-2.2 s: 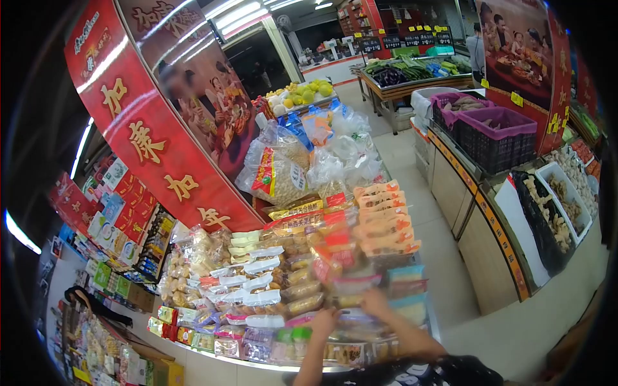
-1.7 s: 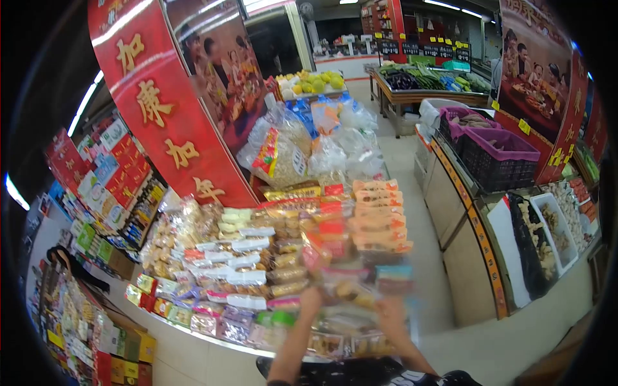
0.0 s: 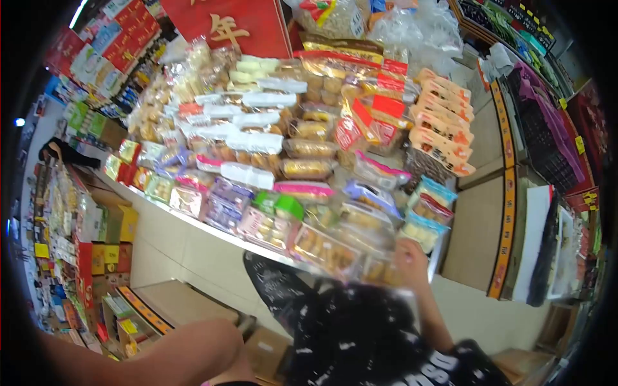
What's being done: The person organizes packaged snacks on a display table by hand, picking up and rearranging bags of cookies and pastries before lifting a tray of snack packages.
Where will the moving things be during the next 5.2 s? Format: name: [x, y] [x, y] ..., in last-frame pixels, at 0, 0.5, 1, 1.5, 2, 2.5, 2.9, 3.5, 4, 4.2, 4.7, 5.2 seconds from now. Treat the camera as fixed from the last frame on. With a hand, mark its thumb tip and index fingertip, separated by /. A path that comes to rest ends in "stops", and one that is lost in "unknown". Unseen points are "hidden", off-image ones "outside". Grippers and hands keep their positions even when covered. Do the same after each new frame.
purple-edged pastry bag: [372, 198] [372, 198] [372, 198] [372, 198] [380, 197] [435, 196] [421, 227] [488, 206] [488, 206] [463, 202] [424, 196] [404, 193]
pink-topped clear pastry bag: [379, 172] [379, 172] [379, 172] [379, 172] [379, 172] [379, 172] [379, 172] [382, 156] [369, 198] [362, 190] [370, 177] [377, 165]
pink-topped clear cookie bag: [304, 191] [304, 191] [304, 191] [304, 191] [304, 191] [304, 191] [304, 191] [304, 191] [304, 191] [304, 191] [304, 191] [322, 186]
clear bag of cookies with white label: [365, 218] [365, 218] [365, 218] [365, 218] [365, 218] [379, 206] [419, 200] [481, 170] [481, 170] [481, 170] [472, 186] hidden

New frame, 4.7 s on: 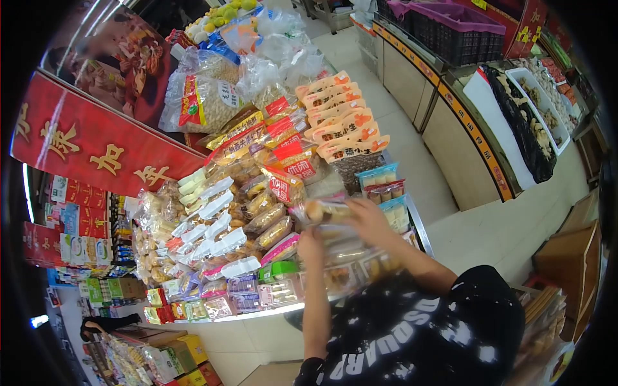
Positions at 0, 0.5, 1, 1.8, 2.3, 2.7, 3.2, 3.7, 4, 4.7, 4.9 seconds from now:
pink-topped clear pastry bag: [316, 211] [317, 199] stops
pink-topped clear cookie bag: [280, 250] [289, 241] [266, 242] [261, 228] [244, 215] [250, 213] [257, 211] [263, 210] [255, 198] [269, 213] [269, 210]
pink-edged bag of golden pastries: hidden hidden hidden hidden hidden hidden hidden hidden hidden [253, 189] [238, 181]
clear bag of pastries: [274, 233] [274, 233] hidden hidden [277, 240] [284, 245] [293, 251] stops
clear bag of pastries: [266, 218] [266, 218] [266, 218] [266, 218] [266, 218] [266, 218] [266, 218] [266, 218] [269, 234] hidden hidden
clear bag of yellow pastries: [259, 204] [259, 204] [259, 204] [259, 204] [259, 204] [258, 204] [268, 218] [269, 223] stops
left hand: [318, 231]/[313, 230] [288, 232]/[280, 226] [253, 259]/[250, 258] [283, 240]/[281, 235] [232, 234]/[229, 230] [276, 226]/[275, 224] [266, 216]/[266, 213] [251, 208]/[251, 206] [245, 203]/[244, 199] [258, 214]/[253, 207] [263, 211]/[255, 200]
right hand: [348, 220]/[345, 202] [341, 242]/[335, 231] [286, 230]/[281, 222] [277, 216]/[275, 211] [293, 234]/[288, 234] [265, 205]/[259, 200] [280, 213]/[274, 207] [282, 219]/[280, 216] [280, 221]/[278, 219] [257, 188]/[257, 187] [251, 179]/[249, 174]

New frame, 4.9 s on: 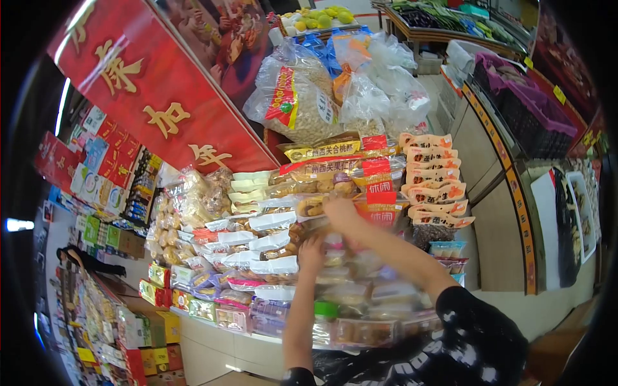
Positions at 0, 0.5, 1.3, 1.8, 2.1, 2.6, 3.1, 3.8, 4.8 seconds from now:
pink-topped clear cookie bag: [331, 245] [327, 243] [321, 241] [321, 241] [321, 241] [321, 241] [315, 241] [307, 244] [320, 239]
pink-edged bag of golden pastries: [313, 207] [337, 254] [346, 305] [349, 321] [343, 264] [309, 222] [323, 219] stops
left hand: [326, 245]/[322, 232] [346, 273]/[333, 254] [357, 323]/[339, 305] [355, 338]/[338, 322] [335, 350]/[322, 337] [332, 352]/[305, 357] [325, 347]/[301, 354] [327, 344]/[304, 353] [337, 342]/[310, 352]
right hand: [332, 211]/[331, 205] [359, 253]/[362, 248] [378, 321]/[381, 313] [368, 337]/[367, 316] [360, 288]/[364, 264] [323, 224]/[311, 213] [327, 240]/[320, 230] [316, 244]/[319, 235] [315, 275]/[317, 266]

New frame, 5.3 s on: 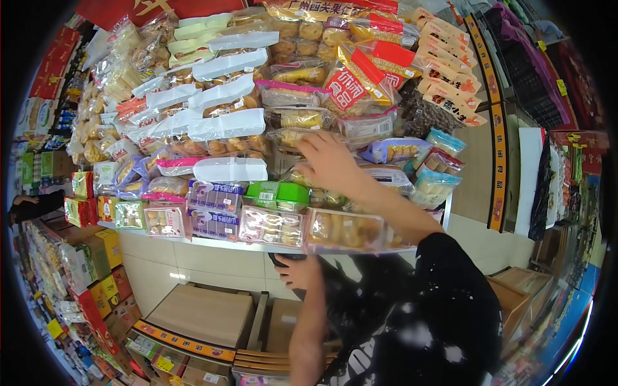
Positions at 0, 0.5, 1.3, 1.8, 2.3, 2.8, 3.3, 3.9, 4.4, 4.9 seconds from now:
purple-edged pastry bag: [396, 151] [396, 151] [396, 151] [426, 171] [520, 204] stops
pink-topped clear pastry bag: [368, 126] [368, 126] [368, 126] [368, 126] [362, 131] [383, 135] [377, 228] [441, 166] [380, 124] [393, 144]
clear bag of pastries: [307, 174] [300, 168] [326, 164] stops
left hand: [307, 244]/[275, 258] [308, 254]/[274, 262] [294, 256]/[263, 267] [279, 248]/[251, 261] [289, 256]/[259, 262] [289, 258]/[261, 263] [381, 247]/[359, 228] [372, 273]/[360, 242] [339, 276]/[331, 262] [402, 181]/[400, 163]
right hand: [302, 165]/[300, 144] [315, 172]/[314, 151] [388, 175]/[384, 166] [396, 172]/[394, 154] [387, 133]/[385, 122] [406, 151]/[410, 138] [413, 268]/[423, 255] [462, 193]/[463, 163] [398, 129]/[391, 115] [412, 155]/[406, 135]

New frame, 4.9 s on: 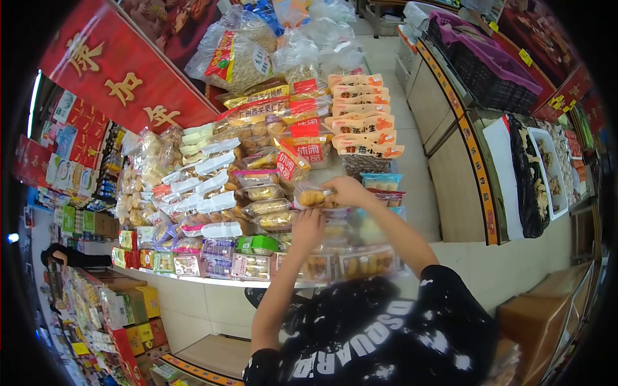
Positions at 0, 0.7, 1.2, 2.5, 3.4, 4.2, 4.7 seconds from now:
purple-edged pastry bag: [336, 213] [326, 202] stops
pink-topped clear pastry bag: [314, 197] [326, 189] stops
left hand: [322, 222]/[319, 209] [328, 231]/[322, 217] [325, 236]/[320, 220] [295, 228]/[295, 224] [292, 228]/[303, 226] [303, 230]/[302, 225] [275, 229]/[265, 217]
right hand: [329, 201]/[324, 187] [331, 213]/[330, 202] [342, 211]/[341, 202] [335, 238]/[336, 226] [349, 220]/[343, 222] [336, 231]/[336, 223] [338, 242]/[338, 234]

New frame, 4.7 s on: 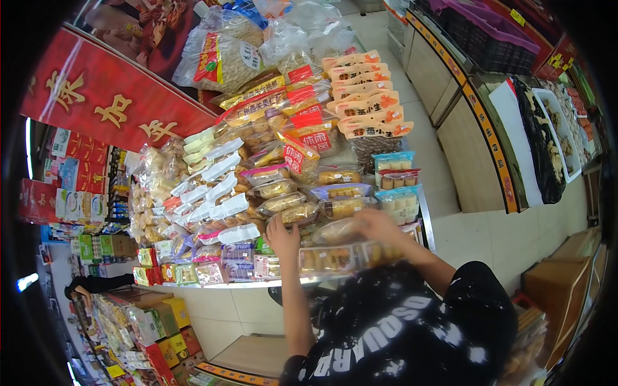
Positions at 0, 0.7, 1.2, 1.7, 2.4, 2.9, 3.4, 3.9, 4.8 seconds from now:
clear bag of pastries: [297, 214] [292, 222] [307, 225] [314, 210] [283, 198] [276, 201] [277, 205] [283, 204] [284, 204]
clear bag of pastries: [282, 203] [282, 203] [282, 203] hidden hidden [279, 221] hidden hidden [286, 224]
left hand: [293, 226]/[280, 214] [290, 235]/[282, 224] [295, 240]/[289, 227] [285, 225]/[274, 211] [292, 222]/[290, 217] [292, 223]/[285, 218] [286, 219]/[280, 210] [279, 215]/[274, 207] [268, 174]/[262, 163]
right hand: [359, 230]/[358, 222] [311, 228]/[299, 214] [325, 231]/[320, 211] [330, 222]/[334, 204] [303, 208]/[302, 192] [290, 213]/[288, 196] [290, 202]/[288, 188] [293, 188]/[291, 177] [301, 206]/[299, 200]

